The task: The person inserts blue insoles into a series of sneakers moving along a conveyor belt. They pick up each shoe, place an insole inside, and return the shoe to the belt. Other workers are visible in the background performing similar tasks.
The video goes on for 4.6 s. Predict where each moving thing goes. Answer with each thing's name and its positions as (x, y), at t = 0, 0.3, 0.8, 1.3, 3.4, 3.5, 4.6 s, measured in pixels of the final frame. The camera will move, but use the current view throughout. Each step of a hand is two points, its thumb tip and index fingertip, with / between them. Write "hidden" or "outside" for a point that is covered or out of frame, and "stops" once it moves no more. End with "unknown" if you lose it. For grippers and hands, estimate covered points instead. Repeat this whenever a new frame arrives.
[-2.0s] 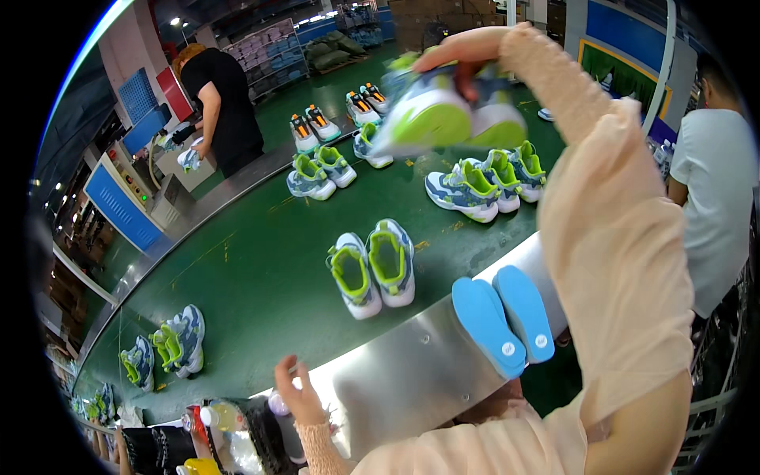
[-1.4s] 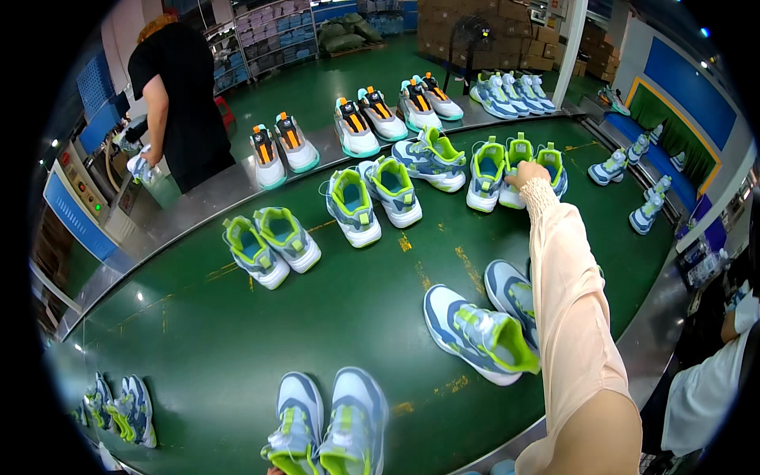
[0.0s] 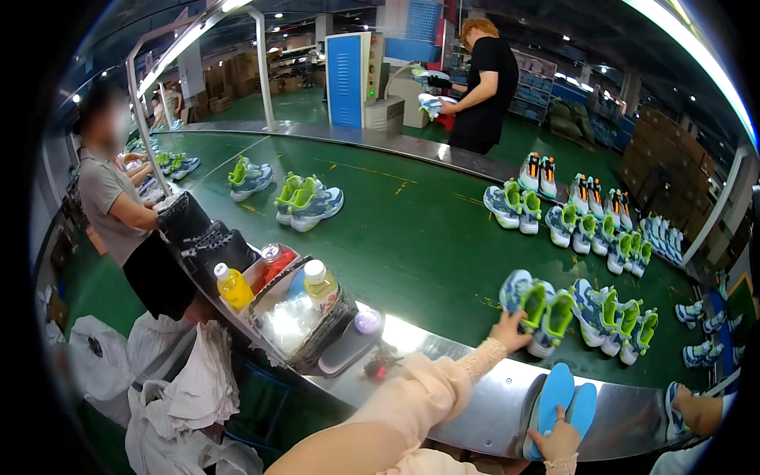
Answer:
blue and lime sneaker: (522, 303) (535, 318) (534, 323) (527, 321) (516, 304) (516, 303) (529, 295)
blue and lime sneaker: (552, 322) (568, 329) (560, 332) stops
blue insole: (552, 404) (559, 404) (577, 350) (539, 319) hidden hidden hidden
blue insole: (581, 411) (581, 411) (581, 411) (581, 411) (581, 411) (581, 411) (599, 426)
left hand: (529, 339)/(524, 319) (545, 312)/(533, 289) (547, 287)/(537, 289) (537, 304)/(532, 300) (525, 269)/(518, 280) (525, 270)/(519, 279) (333, 318)/(326, 321)
right hand: (534, 432)/(561, 407) (543, 432)/(569, 409) (590, 388)/(595, 382) (555, 329)/(560, 325) (588, 417)/(611, 411) (588, 417)/(610, 411) (602, 429)/(624, 417)

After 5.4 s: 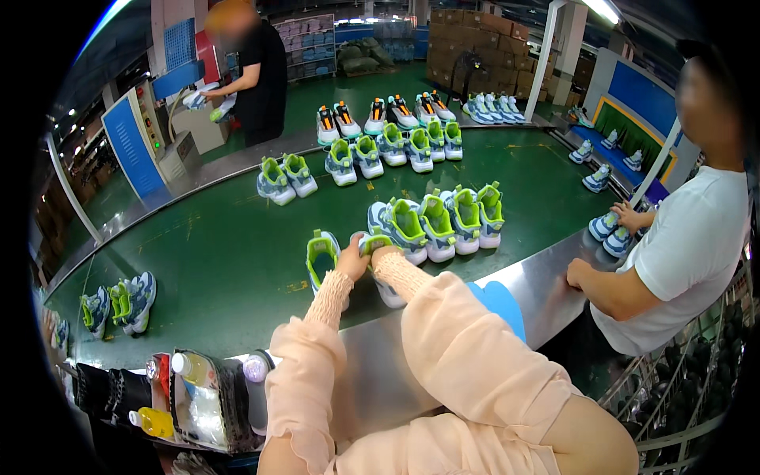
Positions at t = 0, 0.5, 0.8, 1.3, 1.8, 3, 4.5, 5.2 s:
blue and lime sneaker: (323, 260) (323, 260) (323, 260) (323, 260) (323, 260) (321, 266) (475, 143) (475, 143)
blue and lime sneaker: (382, 266) (378, 268) (381, 268) (381, 271) (358, 266) (365, 254) (504, 145) (504, 145)
blue insole: (495, 302) (495, 302) (495, 302) (495, 302) (495, 302) (495, 302) (495, 302) (516, 298)
left hand: (364, 255)/(358, 233) (372, 249)/(368, 238) (389, 281)/(385, 272) (379, 279)/(369, 277) (345, 229)/(350, 242) (217, 423)/(211, 428) (402, 295)/(381, 275) (413, 248)/(398, 238)
right hand: (372, 273)/(374, 264) (398, 292)/(395, 279) (460, 341)/(461, 315) (472, 344)/(479, 319) (479, 342)/(488, 320) (333, 313)/(326, 282) (497, 169)/(490, 164) (514, 333)/(519, 303)

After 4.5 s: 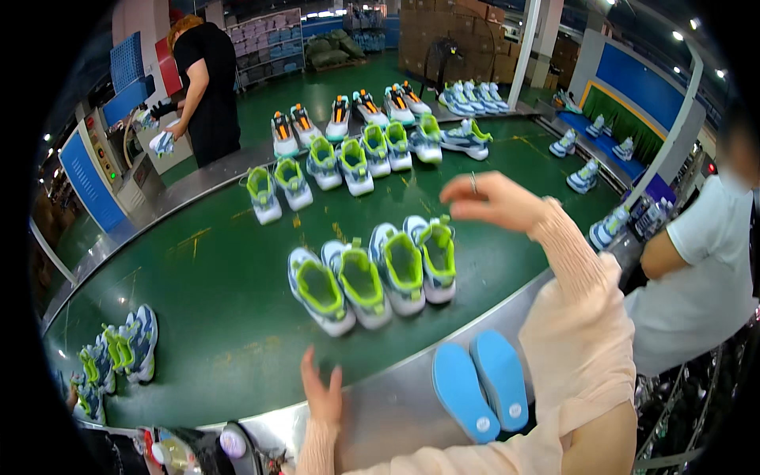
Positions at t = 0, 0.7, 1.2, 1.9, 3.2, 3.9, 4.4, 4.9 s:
blue and lime sneaker: (321, 291) (344, 304) (367, 311) (356, 322) (344, 310) (311, 321) stops
blue and lime sneaker: (360, 283) (360, 283) (360, 283) (360, 283) (360, 283) (381, 293) (378, 288) (373, 290)
blue insole: (464, 391) (472, 382) (387, 331) hidden hidden hidden hidden hidden
blue insole: (501, 379) (501, 379) (501, 379) (501, 379) (529, 358) hidden hidden hidden
left hand: (341, 370)/(315, 347) (353, 313)/(337, 294) (340, 283)/(330, 284) (330, 303)/(324, 283) (373, 344)/(358, 335) (360, 255)/(355, 242) (361, 272)/(364, 249) (359, 277)/(357, 255)
right hand: (462, 213)/(454, 200) (478, 417)/(488, 381) (407, 350)/(409, 335) (336, 329)/(341, 319) (528, 373)/(549, 339) (373, 290)/(391, 282) (372, 279)/(381, 266) (375, 289)/(381, 278)

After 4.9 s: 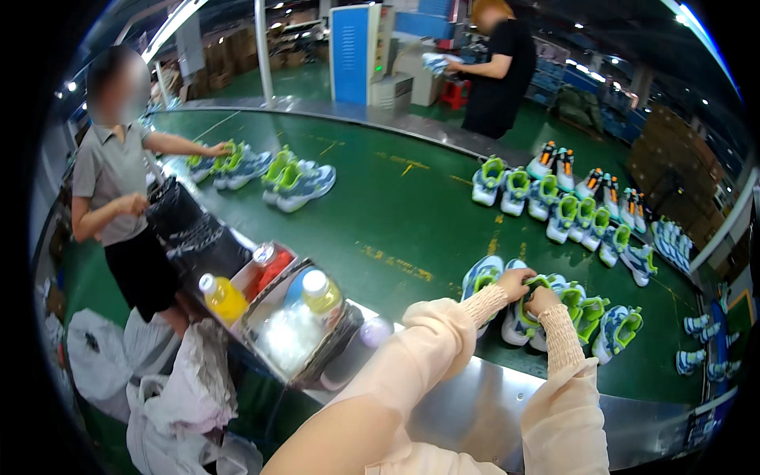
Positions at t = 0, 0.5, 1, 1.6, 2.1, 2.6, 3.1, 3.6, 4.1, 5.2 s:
blue and lime sneaker: (481, 285) (481, 285) (481, 285) (481, 285) (481, 285) (481, 285) (481, 285) (476, 297) (517, 308) (507, 300)
blue and lime sneaker: (522, 306) (524, 307) (530, 310) (523, 331) (519, 325) (542, 340) (527, 320) (516, 313) (550, 330) (544, 328)
blue and lime sneaker: (588, 318) (588, 318) (588, 318) (611, 335) (605, 350) stops
left hand: (523, 289)/(532, 275) (523, 284)/(533, 277) (536, 281)/(540, 273) (511, 339)/(508, 333) (527, 308)/(519, 305) (542, 312)/(535, 308) unknown
right hand: (524, 306)/(532, 304) (518, 286)/(525, 284) (544, 318)/(549, 307) (577, 348)/(588, 330) unknown

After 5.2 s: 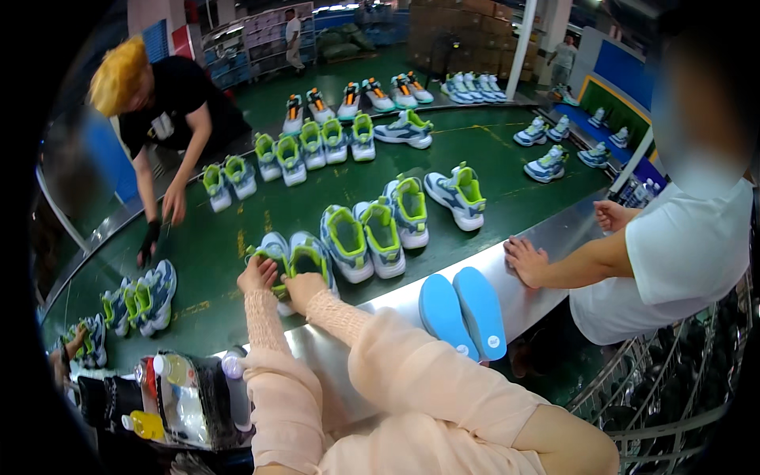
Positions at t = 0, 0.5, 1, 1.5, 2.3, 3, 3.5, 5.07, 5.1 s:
blue and lime sneaker: (273, 268) (273, 270) (267, 275) (427, 119) (437, 130) stops
blue and lime sneaker: (311, 266) (307, 267) (307, 273) (487, 121) (461, 120) (465, 129) stops
blue and lime sneaker: (347, 242) (347, 242) (347, 242) (347, 242) (329, 253) (382, 224) (383, 229) (367, 250) (366, 250)
blue and lime sneaker: (381, 237) (381, 237) (381, 237) (381, 237) (374, 242) (421, 228) stops
blue insole: (445, 315) (445, 315) (445, 315) (445, 315) (445, 315) (467, 304) (478, 263) hidden hidden
left hand: (255, 254)/(261, 258) (262, 269)/(261, 275) (162, 421)/(163, 429) (169, 380)/(159, 374) (350, 303)/(324, 281) (402, 257)/(389, 241) (375, 204)/(361, 208) (379, 255)/(373, 250) (381, 254)/(375, 248)
right hand: (289, 296)/(287, 283) (289, 290)/(290, 287) (279, 293)/(283, 272) (435, 116)/(440, 111) (451, 138)/(448, 122) (477, 330)/(482, 294) (488, 299)/(492, 275) (502, 293)/(514, 273) (503, 292)/(515, 273)

